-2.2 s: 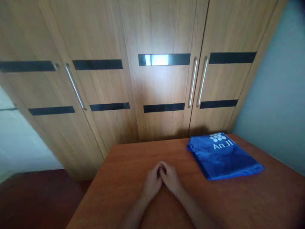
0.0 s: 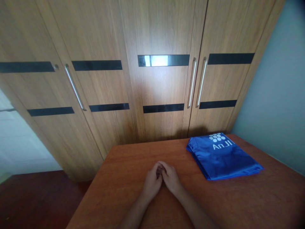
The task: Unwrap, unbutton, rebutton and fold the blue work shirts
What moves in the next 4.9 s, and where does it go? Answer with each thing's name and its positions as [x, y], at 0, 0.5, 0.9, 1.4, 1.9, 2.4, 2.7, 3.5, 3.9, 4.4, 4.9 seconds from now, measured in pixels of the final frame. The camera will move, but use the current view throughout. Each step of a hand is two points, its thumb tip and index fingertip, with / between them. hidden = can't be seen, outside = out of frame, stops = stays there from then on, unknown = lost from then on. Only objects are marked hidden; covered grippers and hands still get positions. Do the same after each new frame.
blue work shirt: [224, 157] [224, 157] [224, 157] [224, 157] [224, 157] [214, 160] [194, 169] [158, 188] [154, 189] [154, 186] [157, 181]
left hand: [160, 176]/[166, 168] [161, 176]/[166, 169] [161, 176]/[165, 169] [162, 177]/[166, 171] [162, 177]/[167, 173] [162, 174]/[166, 169] [160, 168]/[157, 158] [151, 182]/[152, 167] [134, 171]/[129, 161] [130, 169]/[127, 164] [135, 173]/[135, 170]
right hand: [163, 171]/[156, 165] [163, 171]/[156, 166] [163, 171]/[156, 165] [171, 166]/[164, 160] unknown

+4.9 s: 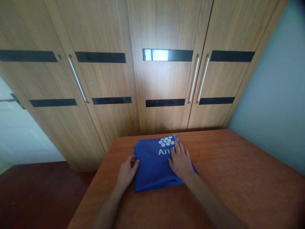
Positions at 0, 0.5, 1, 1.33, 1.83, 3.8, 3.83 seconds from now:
blue work shirt: [161, 164] [164, 163] [165, 162] [166, 159] [184, 162] [176, 168] [176, 168]
left hand: [139, 160]/[138, 158] [142, 161]/[143, 154] [148, 165]/[151, 160] [144, 161]/[143, 163] [141, 166]/[142, 156] [149, 150]/[144, 141] [150, 150]/[145, 141]
right hand: [169, 159]/[170, 149] [141, 173]/[150, 152] [156, 160]/[151, 154] [178, 143]/[175, 138] [232, 156]/[230, 153] [194, 153]/[197, 145] [194, 153]/[197, 145]

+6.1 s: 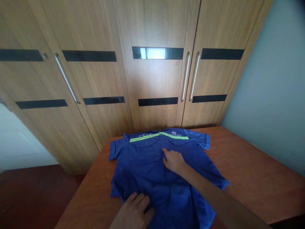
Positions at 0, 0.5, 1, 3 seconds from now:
left hand: [150, 217]/[150, 215] [145, 219]/[151, 214] [147, 208]/[157, 204] unknown
right hand: [164, 159]/[163, 150] [166, 169]/[164, 165] [178, 225]/[172, 226] [183, 210]/[176, 204]

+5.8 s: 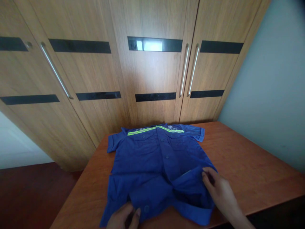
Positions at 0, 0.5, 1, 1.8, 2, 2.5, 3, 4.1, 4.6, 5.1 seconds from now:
blue work shirt: [160, 170] [160, 171] [161, 171] [160, 171] [160, 171] [161, 172] [161, 174] [161, 174] [160, 174] [161, 178]
right hand: [204, 172]/[201, 171] [178, 187]/[171, 181] [178, 183]/[173, 186] [176, 180]/[170, 177] [177, 178]/[171, 177] [195, 167]/[190, 165] [170, 164]/[167, 162] [169, 160]/[166, 160] [181, 146]/[176, 144] [186, 157]/[182, 155]

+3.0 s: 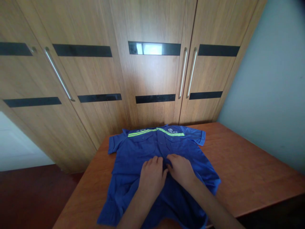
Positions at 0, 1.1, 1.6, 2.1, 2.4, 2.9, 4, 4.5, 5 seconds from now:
left hand: [164, 170]/[165, 164] [160, 162]/[167, 162] [151, 154]/[155, 151] [135, 164]/[139, 162] [150, 160]/[154, 153] [155, 156]/[159, 156] [150, 152]/[156, 148] [138, 155]/[141, 158] [154, 157]/[157, 150]
right hand: [169, 164]/[167, 162] [168, 160]/[166, 160] [180, 147]/[175, 145] [186, 157]/[181, 156] [166, 156]/[164, 149] [163, 157]/[163, 161] [169, 145]/[166, 143] [185, 155]/[179, 153] [160, 155]/[159, 157]

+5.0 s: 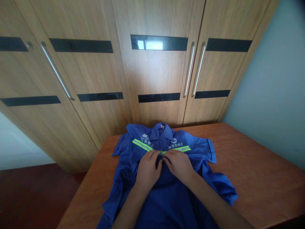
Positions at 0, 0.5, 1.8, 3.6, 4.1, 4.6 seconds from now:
blue work shirt: [166, 182] [165, 182] [165, 179] [135, 182] [114, 160] [112, 165]
blue work shirt: hidden hidden hidden [174, 151] [164, 157] [172, 158]
left hand: [159, 160]/[162, 153] [157, 158]/[162, 159] [141, 150]/[144, 145] [139, 172]/[130, 151] [110, 148]/[104, 139] [107, 153]/[91, 145]
right hand: [165, 158]/[164, 160] [165, 157]/[161, 154] [189, 135]/[186, 134] [146, 160]/[137, 163] [175, 163]/[174, 151] [167, 177]/[169, 155]

